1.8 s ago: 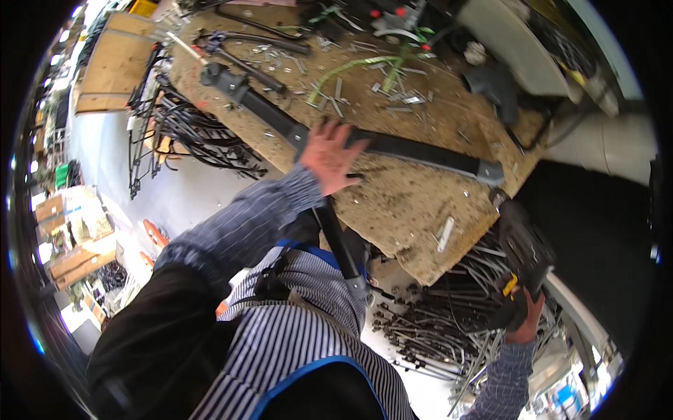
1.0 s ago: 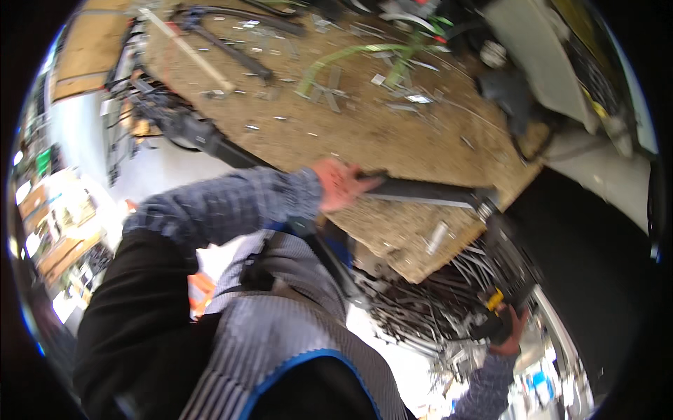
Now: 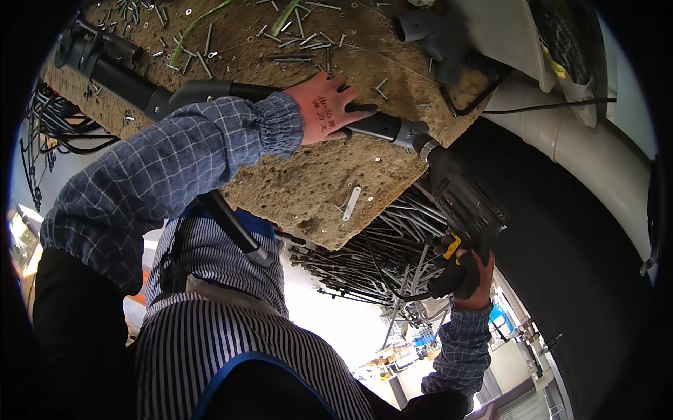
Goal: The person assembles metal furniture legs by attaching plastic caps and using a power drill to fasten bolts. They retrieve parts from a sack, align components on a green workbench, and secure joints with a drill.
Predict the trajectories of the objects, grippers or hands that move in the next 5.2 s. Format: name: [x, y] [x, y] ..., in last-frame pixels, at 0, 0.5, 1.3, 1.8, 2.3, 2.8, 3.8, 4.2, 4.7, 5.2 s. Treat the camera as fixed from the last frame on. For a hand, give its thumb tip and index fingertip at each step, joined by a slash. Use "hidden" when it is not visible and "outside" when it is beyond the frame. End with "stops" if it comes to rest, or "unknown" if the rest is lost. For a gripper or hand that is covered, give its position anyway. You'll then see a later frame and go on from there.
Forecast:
black Y-shaped furniture leg frame with gray joints: [195, 94] [194, 93] [201, 99] [206, 102] [210, 105] [211, 106] [206, 106] [210, 108] [222, 112] [229, 114]
black and yellow power drill: [465, 202] [463, 205] [470, 201] [473, 195] [473, 189] [477, 194] [483, 191] [478, 181] [474, 185] [473, 191]
left hand: [342, 129]/[365, 107] [346, 130]/[366, 108] [343, 113]/[344, 107] [346, 115]/[349, 112] [355, 121]/[356, 109] [355, 119]/[362, 107] [352, 124]/[367, 98] [356, 94]/[371, 84] [348, 111]/[369, 104] [361, 126]/[380, 112]
right hand: [463, 252]/[463, 227] [460, 254]/[458, 236] [464, 248]/[462, 243] [468, 238]/[461, 233] [476, 226]/[461, 228] [486, 233]/[465, 234] [516, 226]/[475, 227] [488, 221]/[470, 226] [478, 235]/[475, 231] [485, 242]/[498, 220]

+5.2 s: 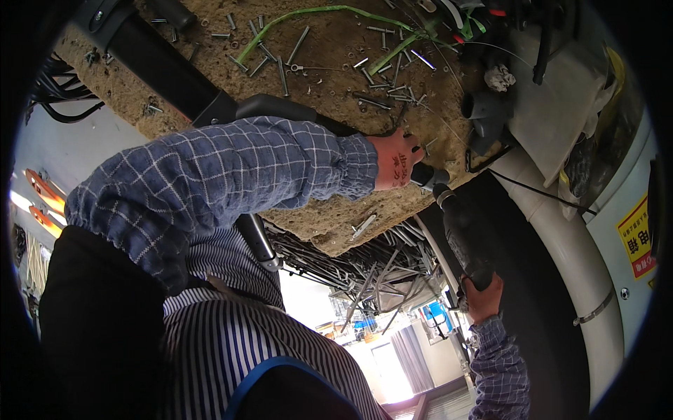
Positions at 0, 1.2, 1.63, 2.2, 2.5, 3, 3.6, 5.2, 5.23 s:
black Y-shaped furniture leg frame with gray joints: [256, 106] [253, 105] [255, 106] [258, 106] [255, 105] [254, 105] [257, 106] [261, 89] [260, 89]
black and yellow power drill: [466, 238] [474, 238] [475, 238] [471, 243] [469, 240] [472, 238] [470, 241] [429, 295] [426, 294]
left hand: [390, 158]/[409, 149] [395, 167]/[402, 158] [395, 167]/[409, 156] [393, 164]/[399, 155] [393, 162]/[400, 152] [394, 167]/[402, 156] [401, 138]/[413, 124] [369, 163]/[394, 134] [367, 164]/[393, 134]
right hand: [466, 279]/[478, 264] [477, 276]/[494, 256] [490, 264]/[466, 268] [467, 271]/[453, 268] [459, 278]/[463, 269] [464, 276]/[471, 268] [468, 270]/[456, 268] [419, 323]/[412, 308] [414, 321]/[407, 306]

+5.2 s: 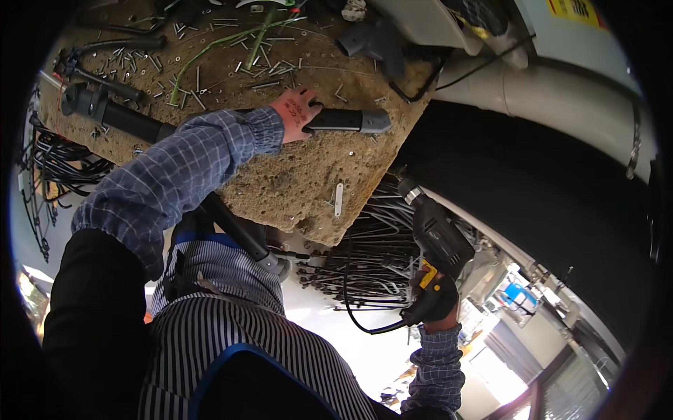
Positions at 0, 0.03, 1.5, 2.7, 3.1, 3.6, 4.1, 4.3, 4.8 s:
black Y-shaped furniture leg frame with gray joints: [200, 120] [198, 120] [188, 137] [193, 148] [196, 149] stops
black and yellow power drill: [441, 239] [439, 241] [418, 185] [424, 164] [428, 160] [436, 155] [413, 170] [413, 171] [434, 175]
left hand: [307, 139]/[316, 107] [306, 140]/[315, 107] [303, 150]/[312, 124] [306, 120]/[317, 115] [308, 120]/[316, 109] [319, 131]/[320, 122] [317, 124]/[313, 116] [317, 122]/[312, 114] [323, 132]/[319, 129]
right hand: [444, 275]/[431, 264] [439, 275]/[426, 264] [423, 227]/[417, 222] [435, 203]/[433, 200] [440, 203]/[439, 201] [468, 176]/[447, 191] [416, 209]/[413, 212] [416, 210]/[413, 212] [451, 211]/[465, 188]

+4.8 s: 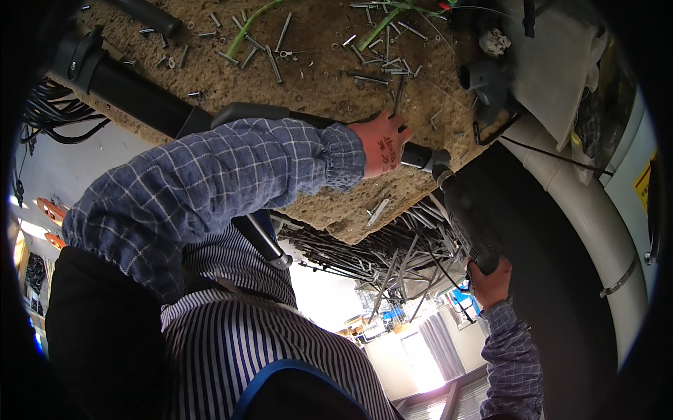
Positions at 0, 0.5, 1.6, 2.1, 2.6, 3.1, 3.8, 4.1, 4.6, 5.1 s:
black Y-shaped furniture leg frame with gray joints: [233, 112] [233, 111] [236, 107] [215, 154] hidden [94, 391] [112, 339] [124, 330] [137, 371] [124, 362]
black and yellow power drill: [473, 227] [479, 221] [473, 302] [423, 293] [427, 179] [408, 113] [422, 148] [422, 148] hidden hidden
left hand: [395, 145]/[388, 135] [385, 123]/[395, 112] [347, 148]/[366, 114] [330, 141]/[381, 83] unknown
right hand: [473, 262]/[490, 248] [469, 261]/[464, 256] [453, 328]/[449, 314] [400, 306]/[397, 293] [413, 191]/[400, 175] [398, 134]/[391, 148] [342, 174]/[350, 159] [85, 274]/[88, 256] [43, 314]/[45, 307] [62, 351]/[63, 348]

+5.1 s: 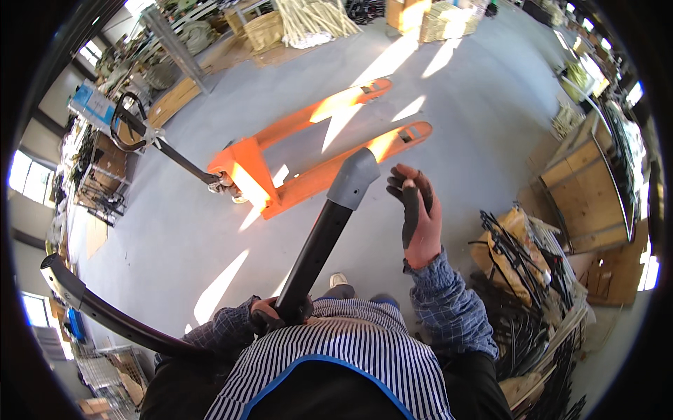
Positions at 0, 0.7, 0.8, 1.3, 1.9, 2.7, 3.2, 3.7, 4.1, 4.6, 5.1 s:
black Y-shaped furniture leg frame with gray joints: [268, 325] [239, 200] [257, 168] [293, 68] [254, 38] [235, 15] [222, 3] outside [184, 10] [162, 31] [143, 46]
left hand: [278, 324]/[311, 308] [256, 124]/[246, 120] [270, 89]/[256, 84] [306, 30]/[301, 21] [259, 8]/[256, 3] [240, 4]/[237, 2] outside outside [194, 3]/outside [172, 20]/[175, 17] [153, 33]/[155, 31]
right hand: [412, 184]/[399, 172] [376, 40]/[361, 47] [387, 23]/[375, 28] outside outside outside outside outside outside [182, 13]/[183, 13] [162, 28]/[161, 27]

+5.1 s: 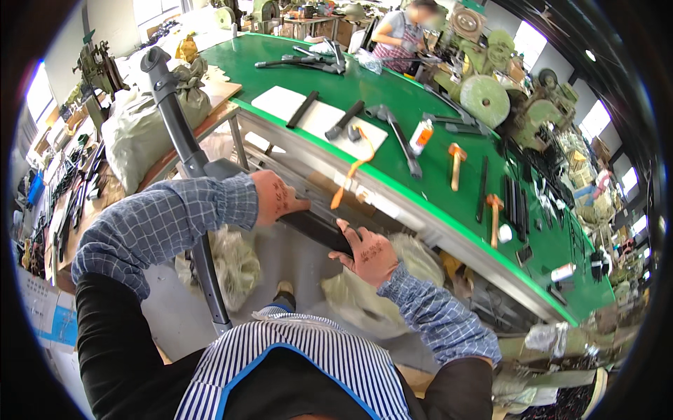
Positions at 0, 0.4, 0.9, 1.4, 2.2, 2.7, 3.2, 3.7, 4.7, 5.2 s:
black Y-shaped furniture leg frame with gray joints: [218, 171] [255, 97] [242, 65] [280, 90] [295, 81] [295, 81] [292, 80] [294, 71] [298, 75] [293, 92]
straight black metal tube: [302, 109] [302, 109] [304, 112] [350, 112] stops
short black tube with gray end cap: [345, 120] [345, 120] [345, 120] [360, 117] stops
left hand: [275, 212]/[304, 203] [284, 113]/[301, 116] [276, 71]/[288, 73] [293, 93]/[303, 94] [316, 121]/[315, 121] [310, 119]/[311, 123] [318, 96]/[322, 100] [321, 79]/[322, 80] [325, 89]/[325, 93] [304, 101]/[315, 99]
right hand: [336, 258]/[343, 224] [417, 137]/[411, 140] [283, 132]/[294, 120] [347, 122]/[348, 119] [328, 121]/[331, 120] [343, 119]/[345, 118] [321, 115]/[331, 113] [324, 92]/[331, 84] [324, 109]/[335, 102] [333, 127]/[343, 120]

